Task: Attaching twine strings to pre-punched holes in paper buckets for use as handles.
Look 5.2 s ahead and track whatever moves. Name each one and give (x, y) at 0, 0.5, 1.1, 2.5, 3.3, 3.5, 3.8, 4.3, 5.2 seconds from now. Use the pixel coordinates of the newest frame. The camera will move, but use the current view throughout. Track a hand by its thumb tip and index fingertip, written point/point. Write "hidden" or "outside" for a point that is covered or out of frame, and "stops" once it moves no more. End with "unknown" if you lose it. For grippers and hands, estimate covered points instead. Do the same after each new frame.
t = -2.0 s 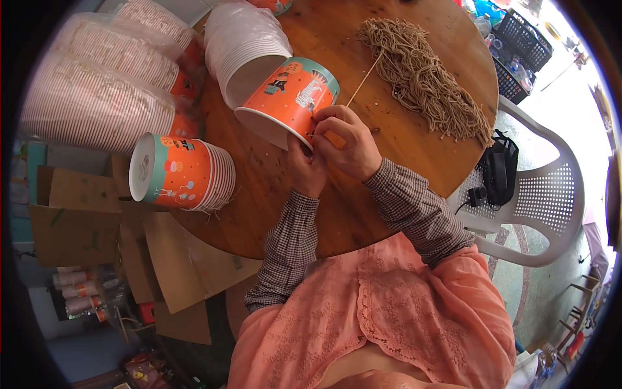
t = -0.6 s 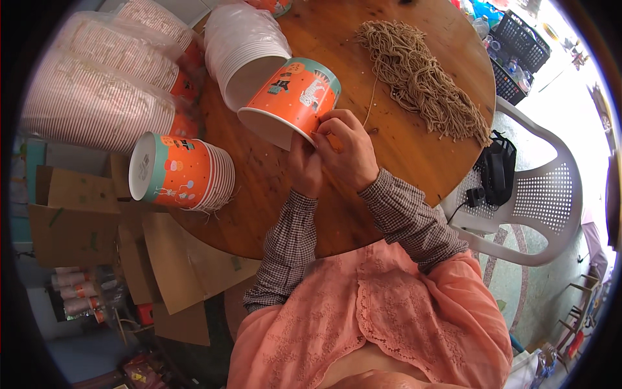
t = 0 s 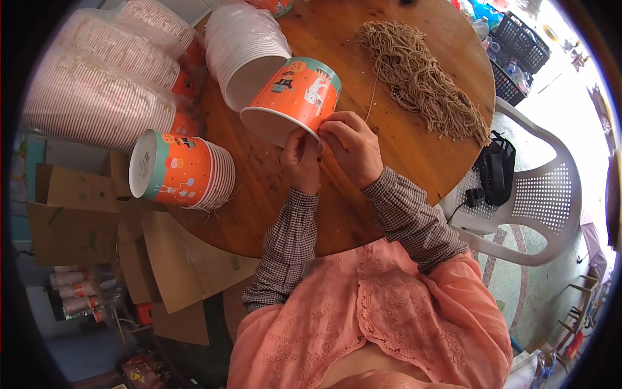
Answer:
orange printed paper bucket: (292, 100) (292, 101) (292, 100) (298, 103) (300, 103) (299, 102) (301, 103) (315, 99) (338, 95)
piece of twine: (370, 107) (356, 114) (356, 105) (352, 158) (341, 139) (341, 143) (329, 143) (335, 143) (345, 145)
left hand: (313, 133)/(314, 129) (306, 142)/(304, 139) (312, 140)/(304, 129) (334, 147)/(335, 146) (324, 145)/(324, 141) (319, 146)/(318, 141) (320, 141)/(326, 140) (329, 143)/(335, 140) (339, 147)/(339, 141)
right hand: (327, 136)/(327, 126) (319, 142)/(320, 128) (326, 142)/(320, 135) (359, 134)/(356, 127) (355, 136)/(360, 131) (352, 142)/(356, 136) (331, 153)/(333, 144) (344, 142)/(342, 140) (351, 150)/(356, 143)

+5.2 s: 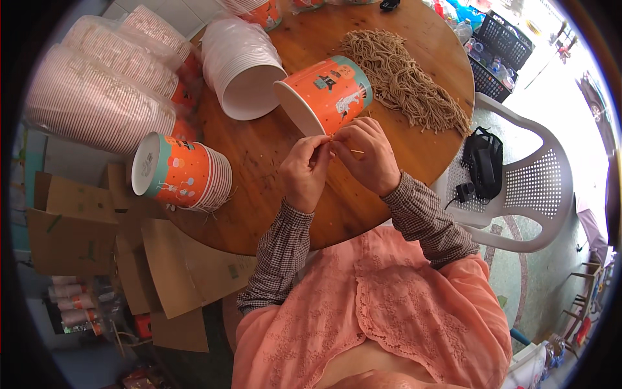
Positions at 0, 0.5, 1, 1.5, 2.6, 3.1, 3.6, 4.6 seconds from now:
orange printed paper bucket: (324, 95) (332, 98) (335, 98) (335, 100) (343, 117) (372, 134) (322, 113) (333, 111)
piece of twine: (332, 140) (329, 146) (330, 147) (326, 142) (324, 206) (341, 221) (334, 207) (367, 159)
left hand: (327, 143)/(327, 137) (320, 143)/(326, 141) (321, 145)/(330, 142) (312, 144)/(313, 141) (318, 161)/(326, 163) (315, 159)/(325, 172) (324, 150)/(335, 161) (285, 135)/(280, 129)
right hand: (338, 144)/(342, 138) (336, 146)/(336, 138) (338, 146)/(335, 138) (345, 140)/(344, 138) (322, 255)/(311, 248) (359, 266)/(344, 262) (339, 246)/(329, 241) (382, 175)/(376, 169)

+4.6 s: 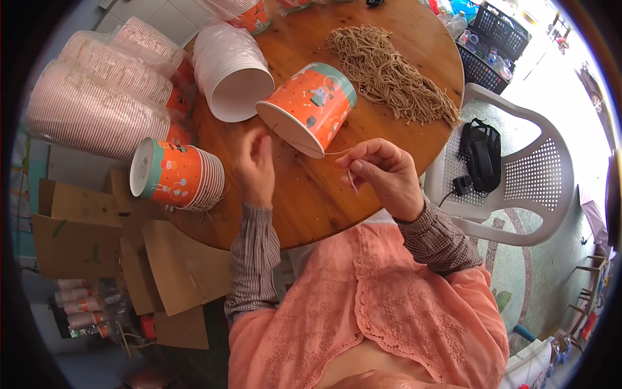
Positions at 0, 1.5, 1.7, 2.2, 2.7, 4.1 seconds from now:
orange printed paper bucket: (308, 108) (325, 104) (325, 104) (312, 93) (316, 85) (311, 134)
piece of twine: (340, 153) (332, 172) (333, 171) (334, 143) (312, 168) (292, 156)
left hand: (268, 134)/(264, 129) (325, 195)/(318, 197) (327, 197)/(320, 196) (350, 185)/(346, 170) (356, 98)/(338, 93) (294, 180)/(289, 168)
right hand: (357, 168)/(350, 162) (341, 200)/(341, 196) (341, 200)/(343, 194) (345, 157)/(347, 150) (298, 215)/(297, 209) (304, 212)/(300, 207)

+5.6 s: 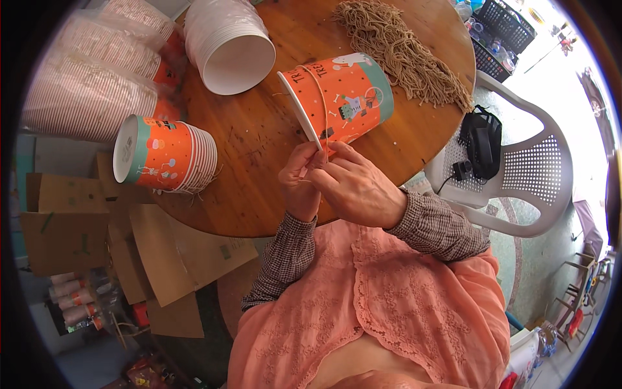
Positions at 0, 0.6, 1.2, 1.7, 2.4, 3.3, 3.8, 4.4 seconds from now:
orange printed paper bucket: (336, 99) (346, 103) (334, 96) (322, 96) (316, 99) (320, 91) (327, 95) (327, 95)
piece of twine: (326, 117) (340, 112) (338, 100) (333, 97) (331, 73) (346, 120) (314, 95) (323, 109)
left hand: (322, 154)/(325, 146) (326, 158)/(326, 150) (323, 147)/(323, 144) (316, 152)/(323, 145) (339, 148)/(341, 144) (299, 115)/(300, 114) (317, 110)/(322, 110) (316, 113)/(324, 118)
right hand: (330, 188)/(319, 180) (335, 185)/(333, 179) (350, 149)/(356, 143) (350, 143)/(352, 136) (349, 111)/(343, 96) (367, 94)/(373, 67) (304, 86)/(305, 77) (342, 117)/(336, 100)

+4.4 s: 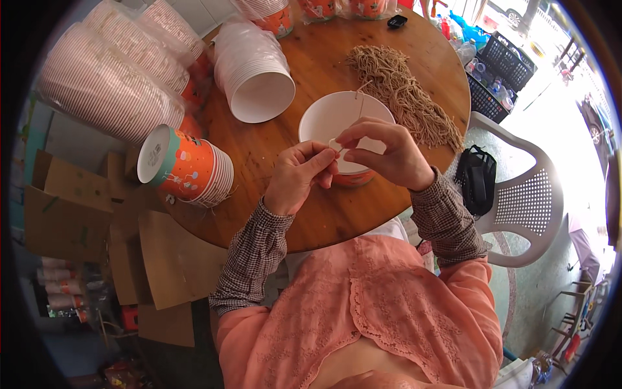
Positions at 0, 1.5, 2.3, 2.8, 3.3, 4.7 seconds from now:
piece of twine: (336, 146) (356, 120) (355, 123) (351, 125) (355, 115) (355, 117)
left hand: (330, 149)/(336, 154) (300, 153)/(303, 148) (307, 154)/(304, 150) (304, 153)/(308, 150) (298, 152)/(311, 152) (320, 152)/(317, 151)
right hand: (351, 154)/(347, 140) (315, 156)/(314, 154) (318, 156)/(319, 152) (321, 151)/(320, 144) (314, 161)/(311, 152) (332, 149)/(327, 137)

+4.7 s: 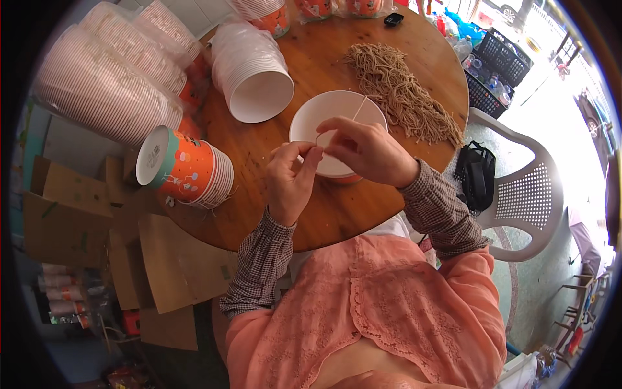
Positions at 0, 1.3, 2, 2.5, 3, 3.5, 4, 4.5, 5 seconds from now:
orange printed paper bucket: (338, 129) (365, 126) (163, 158) (174, 161) stops
piece of twine: (356, 114) (379, 171) (196, 174) (211, 171) stops
left hand: (322, 150)/(318, 148) (370, 173)/(364, 154) (158, 201)/(163, 194) (195, 201)/(200, 203) (239, 117)/(231, 119) (243, 113)/(241, 120) (238, 125)/(236, 130) (240, 119)/(238, 124) (250, 114)/(248, 120)
right hand: (334, 146)/(329, 134) (356, 201)/(352, 186) (352, 194)/(344, 181) (322, 120)/(317, 113) (295, 94)/(301, 88) (293, 95)/(300, 93) (289, 103)/(298, 103) (292, 97)/(296, 96) (297, 97)/(302, 94)

